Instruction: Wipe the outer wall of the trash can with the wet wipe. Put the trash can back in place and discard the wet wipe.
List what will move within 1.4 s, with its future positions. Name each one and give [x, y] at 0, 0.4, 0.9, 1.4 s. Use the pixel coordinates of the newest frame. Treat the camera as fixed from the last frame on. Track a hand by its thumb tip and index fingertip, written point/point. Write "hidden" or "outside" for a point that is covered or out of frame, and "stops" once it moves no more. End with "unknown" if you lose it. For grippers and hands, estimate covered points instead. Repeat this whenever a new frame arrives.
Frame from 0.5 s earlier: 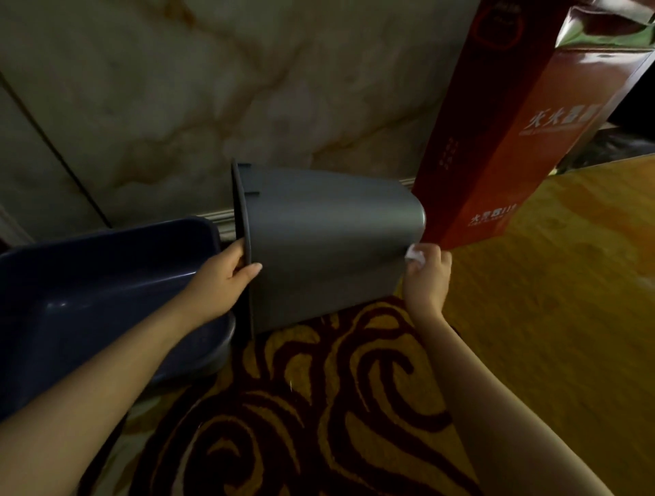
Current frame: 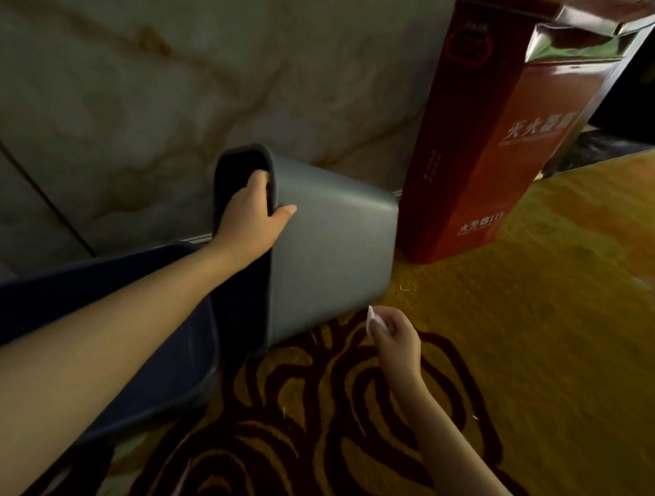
gray plastic trash can: [309, 252] [343, 228] [326, 236] [331, 244]
white wet wipe: [374, 320] [379, 312] [373, 321] [375, 293]
left hand: [292, 201]/[273, 193] [347, 159]/[338, 149] [393, 209]/[405, 200] [248, 205]/[212, 187]
right hand: [372, 315]/[369, 309] [378, 306]/[375, 300] [370, 316]/[369, 308] [369, 294]/[368, 279]

